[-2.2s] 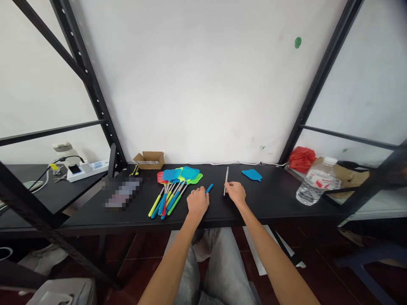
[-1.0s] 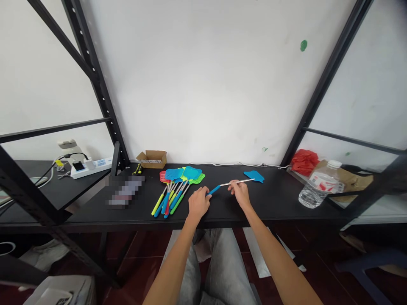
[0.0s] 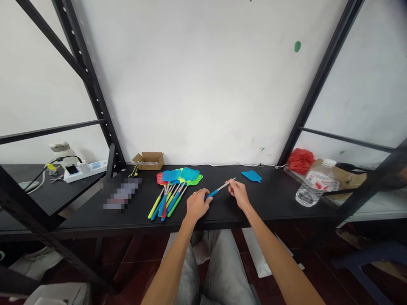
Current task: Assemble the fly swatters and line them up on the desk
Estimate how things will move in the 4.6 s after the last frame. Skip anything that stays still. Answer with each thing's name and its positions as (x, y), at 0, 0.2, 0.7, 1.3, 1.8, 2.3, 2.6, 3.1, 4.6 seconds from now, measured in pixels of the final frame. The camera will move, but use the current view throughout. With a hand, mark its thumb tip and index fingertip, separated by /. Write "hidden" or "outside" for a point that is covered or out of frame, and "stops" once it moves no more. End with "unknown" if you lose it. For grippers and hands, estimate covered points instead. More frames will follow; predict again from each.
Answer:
blue swatter handle grip: (212, 194) (206, 195) (205, 194) (205, 195) (204, 195) (205, 196) (203, 195) (208, 194) (222, 210)
telescopic metal rod: (226, 185) (217, 183) (215, 182) (215, 184) (214, 184) (214, 184) (212, 184) (211, 182) hidden
blue swatter head: (252, 176) (252, 176) (247, 175) (231, 167) (229, 166) (229, 166) (225, 166) (213, 168) (219, 176)
bunch of colorful fly swatters: (174, 191) (174, 191) (174, 191) (174, 191) (174, 191) (174, 191) (174, 191) (174, 191) (189, 190)
green fly swatter: (182, 191) (182, 191) (182, 191) (182, 191) (182, 191) (182, 191) (182, 191) (182, 191) (208, 194)
left hand: (210, 198)/(209, 195) (210, 195)/(209, 196) (208, 194)/(208, 196) (208, 195)/(208, 197) (208, 195)/(209, 196) (209, 195)/(210, 197) (208, 193)/(209, 196) (205, 197)/(206, 191) (186, 200)/(180, 189)
right hand: (230, 180)/(225, 186) (226, 182)/(223, 184) (250, 180)/(252, 177) (232, 176)/(231, 174) (227, 173)/(227, 172) (226, 174)/(228, 172) (222, 174)/(224, 173) (207, 186)/(208, 185) (208, 195)/(206, 187)

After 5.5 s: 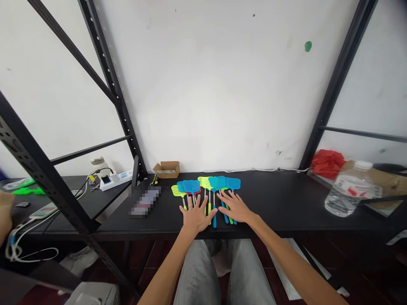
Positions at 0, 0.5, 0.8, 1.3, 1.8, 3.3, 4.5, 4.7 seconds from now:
blue swatter handle grip: (241, 217) (241, 217) (245, 217) (244, 216) hidden (215, 217) hidden hidden
telescopic metal rod: hidden (242, 194) (240, 194) (241, 196) hidden (210, 197) (229, 196) (233, 195)
blue swatter head: (233, 183) (241, 183) (237, 182) (239, 183) (215, 181) (209, 186) (239, 176) (245, 178)
bunch of colorful fly swatters: (205, 198) (202, 199) (200, 200) (201, 199) (203, 199) (192, 198) (184, 200) (184, 200)
green fly swatter: (227, 203) (225, 200) (225, 200) (225, 200) hidden (203, 196) (197, 197) (197, 197)
left hand: (215, 209)/(208, 196) (201, 207)/(191, 196) (201, 208)/(189, 197) (200, 209)/(190, 199) (209, 208)/(204, 196) (205, 215)/(207, 207) (227, 206)/(228, 203) (233, 201)/(232, 203)
right hand: (220, 207)/(218, 194) (234, 203)/(228, 193) (237, 202)/(231, 194) (237, 200)/(237, 194) (215, 202)/(216, 194) (210, 204)/(211, 205) (236, 186)/(234, 187) (236, 186)/(234, 189)

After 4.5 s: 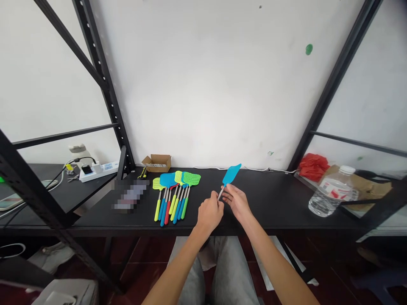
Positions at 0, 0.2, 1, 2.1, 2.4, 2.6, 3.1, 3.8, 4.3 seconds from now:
blue swatter handle grip: hidden hidden hidden (203, 255) (204, 270) (200, 274) (198, 284) outside outside
telescopic metal rod: (221, 194) (224, 193) (230, 196) (226, 200) (223, 208) (220, 206) (219, 209) (217, 213) (216, 225)
blue swatter head: (231, 175) (238, 177) (239, 174) (240, 171) (236, 170) (232, 170) (230, 169) (230, 164) (233, 164)
left hand: (218, 203)/(218, 201) (224, 199)/(223, 201) (228, 201)/(232, 210) (227, 206)/(229, 215) (226, 214)/(227, 225) (220, 215)/(223, 223) (217, 220)/(218, 231) (213, 238)/(213, 253) (209, 245)/(211, 262)
right hand: (228, 184)/(225, 185) (229, 184)/(226, 187) (232, 184)/(232, 186) (229, 182)/(229, 185) (228, 181)/(227, 184) (225, 182)/(222, 185) (225, 179)/(224, 182) (226, 174)/(227, 175) (227, 173)/(228, 175)

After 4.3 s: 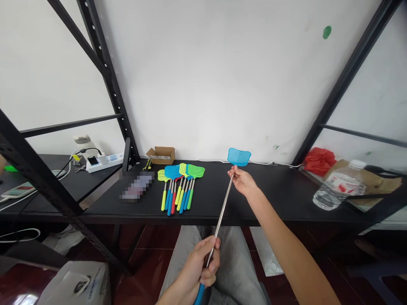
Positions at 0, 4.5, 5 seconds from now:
telescopic metal rod: (221, 216) (209, 218) (220, 208)
blue swatter head: (239, 157) (278, 155) (248, 123)
left hand: (215, 234)/(217, 250) (163, 270)/(163, 266) unknown
right hand: (233, 166)/(234, 168) (248, 174)/(244, 175) (224, 187)/(216, 191)

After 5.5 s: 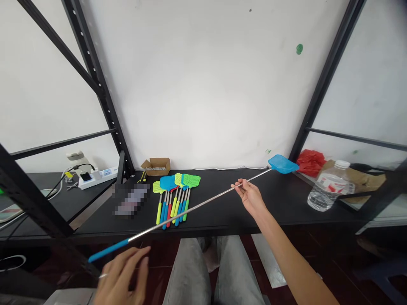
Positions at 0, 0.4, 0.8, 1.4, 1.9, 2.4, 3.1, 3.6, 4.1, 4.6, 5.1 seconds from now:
blue swatter handle grip: (109, 251) (99, 227) (68, 228) (76, 234) (123, 222) (157, 215) (171, 217) (173, 219) (192, 217) (192, 220) (208, 218)
telescopic metal rod: (200, 205) (196, 197) (174, 203) (183, 208) (196, 205) (220, 200) (226, 201) (227, 202) (226, 203) (226, 203) (222, 207)
blue swatter head: (283, 164) (276, 173) (262, 182) (278, 187) (265, 188) (288, 185) (282, 185) (285, 186) (269, 185) (268, 185) (246, 189)
left hand: (147, 264)/(147, 250) (182, 193)/(186, 198) (158, 204)/(157, 204) (111, 215)/(114, 224) (151, 208)/(154, 214) (154, 205)/(157, 210) (174, 211)/(176, 219) (176, 212)/(177, 226) (186, 212)/(190, 231) (189, 215)/(192, 234) (201, 218)/(204, 236)
right hand: (242, 178)/(241, 181) (236, 182)/(237, 181) (255, 182)/(249, 182) (278, 185)/(271, 184) (261, 187)/(254, 187) (286, 183)/(277, 182) (280, 184)/(270, 184) (284, 185)/(275, 184) (269, 185)/(259, 186) (265, 183)/(255, 183) (246, 190)/(235, 187)

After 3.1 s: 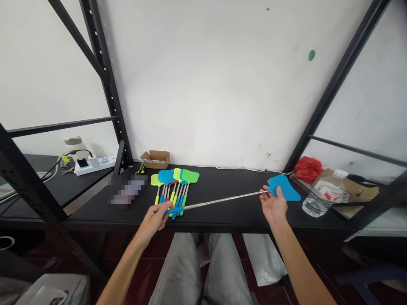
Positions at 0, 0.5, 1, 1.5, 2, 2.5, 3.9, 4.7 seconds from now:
blue swatter handle grip: (170, 211) (172, 213) (191, 213) (191, 215) (208, 215) (223, 212) (261, 214) (261, 214)
telescopic metal rod: (226, 199) (227, 200) (227, 201) (227, 202) (223, 205) (231, 188) (250, 197) (250, 197)
blue swatter head: (284, 188) (287, 190) (271, 187) (271, 187) (248, 189) (237, 170) (238, 184) (238, 184)
green fly swatter: (187, 190) (187, 190) (187, 190) (187, 190) (187, 190) (187, 190) (197, 201) (205, 210)
left hand: (173, 205)/(174, 213) (175, 207)/(175, 221) (185, 207)/(187, 226) (188, 210)/(189, 229) (200, 214)/(201, 232) (202, 217)/(205, 226) (193, 221)/(193, 219) (206, 217)/(208, 226)
right hand: (278, 188)/(269, 186) (282, 189)/(273, 187) (268, 188)/(258, 188) (265, 185)/(255, 185) (246, 190)/(235, 186) (228, 194)/(223, 192) (215, 204)/(213, 207) (209, 199)/(203, 201)

